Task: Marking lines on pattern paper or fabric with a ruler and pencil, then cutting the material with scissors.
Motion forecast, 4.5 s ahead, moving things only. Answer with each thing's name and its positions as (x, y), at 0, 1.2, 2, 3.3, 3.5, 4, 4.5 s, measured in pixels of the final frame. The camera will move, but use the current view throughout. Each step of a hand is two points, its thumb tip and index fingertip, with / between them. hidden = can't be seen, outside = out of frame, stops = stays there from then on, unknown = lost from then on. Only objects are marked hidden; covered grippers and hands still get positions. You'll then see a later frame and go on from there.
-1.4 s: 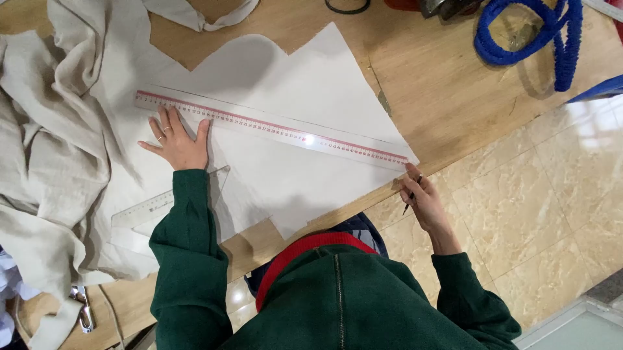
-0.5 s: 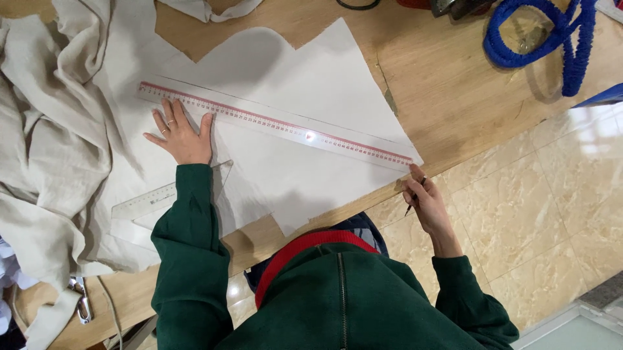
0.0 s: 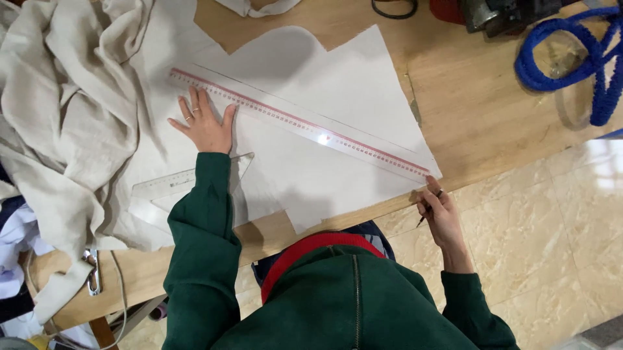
clear ruler with red scale: (298, 125) (296, 125) (276, 125) (290, 126) (263, 117) (290, 124) (278, 118)
thin black pencil: (428, 209) (435, 201) (201, 70) (196, 70) (183, 65) (212, 73) (167, 58)
left hand: (235, 103)/(202, 89) (229, 103)/(202, 91) (224, 104)/(188, 84) (242, 110)/(194, 85) (247, 109)/(195, 86) stops
right hand: (425, 191)/(427, 174) (438, 183)/(436, 170) (214, 68)/(204, 63) (198, 64)/(191, 62) (189, 60)/(180, 58) (210, 66)/(210, 69) (157, 52)/(164, 58)

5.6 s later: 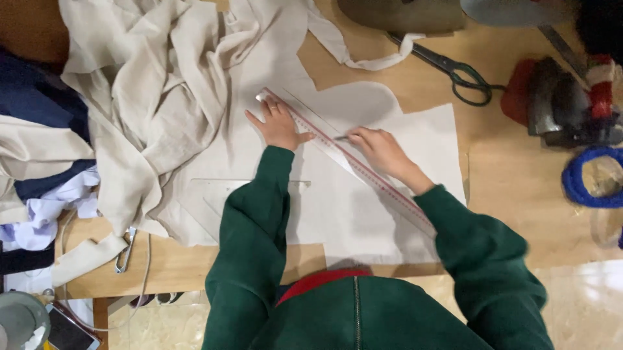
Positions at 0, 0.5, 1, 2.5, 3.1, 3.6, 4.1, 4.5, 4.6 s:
thin black pencil: (347, 137) (345, 130) (355, 155) (417, 194) (414, 189) (470, 230) (474, 238) (484, 248) (483, 248)
left hand: (313, 138)/(279, 104) (364, 186)/(357, 168) (373, 198)/(362, 171) (373, 203)/(363, 173) (417, 247)/(412, 215) (426, 255)/(423, 222) (441, 283)/(448, 247) (447, 283)/(450, 248) (447, 280)/(452, 248)
right hand: (352, 136)/(347, 137) (352, 130)/(343, 124) (362, 148)/(352, 147) (420, 194)/(413, 192) (422, 188)/(410, 185) (476, 227)/(467, 225) (480, 236)/(472, 235) (491, 245)/(484, 248) (488, 245)/(483, 247)

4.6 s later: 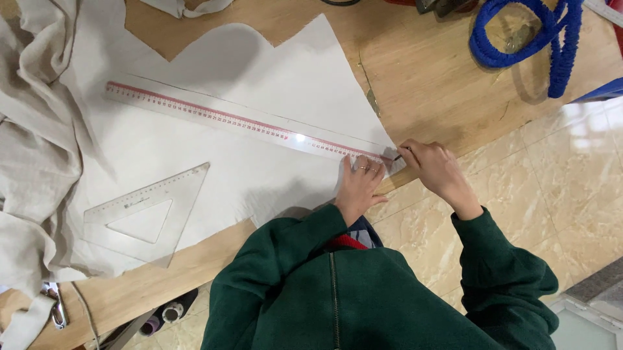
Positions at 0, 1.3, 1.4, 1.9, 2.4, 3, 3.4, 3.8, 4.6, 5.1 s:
clear ruler with red scale: (249, 127) (249, 124) (249, 124) (268, 98) (305, 95) (286, 104) (272, 89) (261, 88) (257, 85) (255, 85)
left hand: (388, 199)/(382, 167) (318, 186)/(309, 175) (315, 185)/(307, 174) (299, 178)/(285, 161) (252, 113)/(216, 84) (231, 118)/(190, 99) (223, 118)/(185, 101) (229, 126)/(193, 109) (238, 126)/(204, 107) (238, 128)/(205, 109)
right hand: (400, 152)/(401, 155) (367, 174)/(361, 153) (366, 173)/(358, 152) (389, 165)/(387, 146) (409, 175)/(414, 152) (395, 180)/(398, 161) (382, 149)/(381, 127) (376, 140)/(372, 118) (371, 132)/(366, 109) (369, 129)/(365, 108)

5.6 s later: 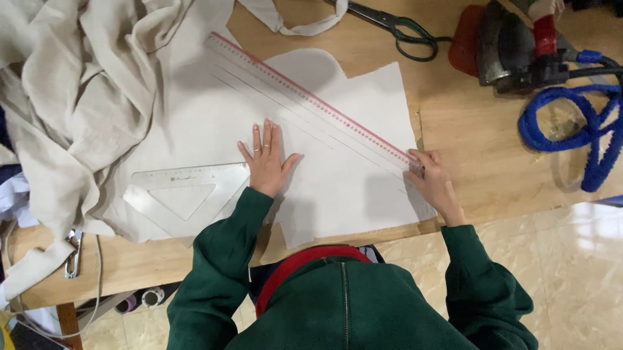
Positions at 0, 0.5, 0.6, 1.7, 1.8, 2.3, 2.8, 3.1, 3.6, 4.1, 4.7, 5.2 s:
clear ruler with red scale: (315, 106) (317, 107) (315, 107) (321, 109) (320, 109) (316, 106) (314, 105) (313, 105) (312, 104) (302, 101) (322, 110) (314, 99)
thin black pencil: hidden (445, 182) (444, 184) (444, 182) (443, 181) (440, 181) (438, 180) (439, 179) (370, 141) (287, 95) (205, 52) (203, 45)
left hand: (299, 154)/(276, 126) (317, 185)/(298, 154) (321, 193)/(302, 161) (329, 205)/(312, 173) (330, 206)/(312, 173) (332, 208)/(315, 176) (336, 212)/(321, 179) (335, 213)/(320, 180) (253, 172)/(245, 143) (206, 40)/(205, 45) (233, 61)/(221, 47) (229, 55)/(216, 32)
right hand: (408, 174)/(410, 153) (427, 190)/(436, 170) (429, 192)/(437, 172) (425, 185)/(434, 172) (425, 185)/(433, 173) (419, 183)/(429, 171) (421, 182)/(430, 169) (421, 183)/(430, 170) (438, 165)/(427, 161) (306, 80)/(298, 94) (213, 64)/(202, 55) (205, 54)/(198, 46)

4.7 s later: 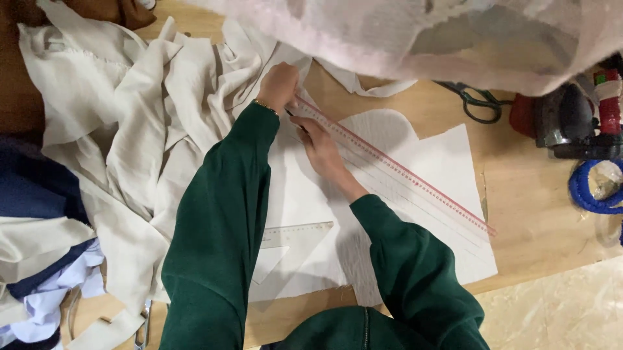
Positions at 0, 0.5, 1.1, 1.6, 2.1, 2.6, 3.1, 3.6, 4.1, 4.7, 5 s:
thin black pencil: (295, 119) (289, 108) (301, 121) (287, 114) (337, 148) (319, 139) (320, 137) (358, 162) (413, 194) (411, 195) (459, 229)
left hand: (296, 110)/(288, 97) (303, 111)/(292, 88) (285, 148)/(274, 128) (302, 113)/(291, 93) (323, 118)/(313, 98) (333, 127)/(325, 109) (327, 122)/(321, 116) (351, 121)/(355, 114) (362, 147)/(356, 124) (399, 176)/(389, 151) (396, 175)/(392, 156)
right hand: (302, 131)/(290, 121) (290, 118)/(283, 109) (304, 134)/(297, 125) (290, 125)/(285, 117) (335, 160)/(330, 155) (312, 150)/(310, 143) (321, 151)/(316, 144) (359, 175)/(351, 168) (412, 207)/(408, 199) (411, 206)/(405, 199) (457, 242)/(451, 233)

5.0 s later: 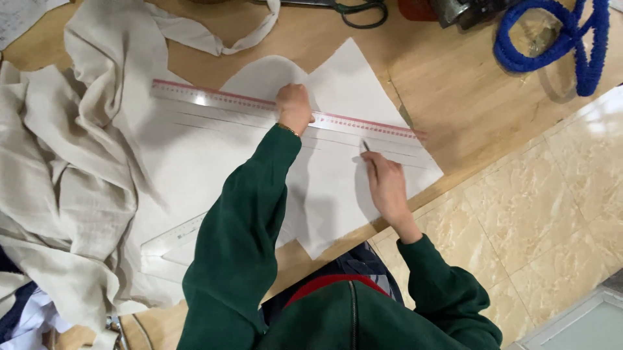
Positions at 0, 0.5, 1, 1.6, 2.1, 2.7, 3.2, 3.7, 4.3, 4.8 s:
thin black pencil: (368, 150) (368, 147) (384, 151) (374, 149) (397, 150) (408, 155) (446, 163) (432, 157) (487, 180) (466, 158)
left hand: (312, 121)/(301, 105) (358, 131)/(338, 114) (375, 135)/(368, 120) (373, 134)/(364, 117) (373, 134)/(364, 116) (399, 142)/(383, 125) (395, 140)/(381, 127) (397, 140)/(383, 125) (380, 135)/(373, 116) (377, 139)/(381, 130)
right hand: (370, 164)/(363, 156) (374, 160)/(365, 153) (388, 162)/(378, 157) (378, 161)/(371, 157) (403, 164)/(394, 156) (412, 166)/(402, 159) (450, 176)/(440, 167) (437, 167)/(430, 161) (479, 174)/(474, 177) (419, 159)/(424, 137)

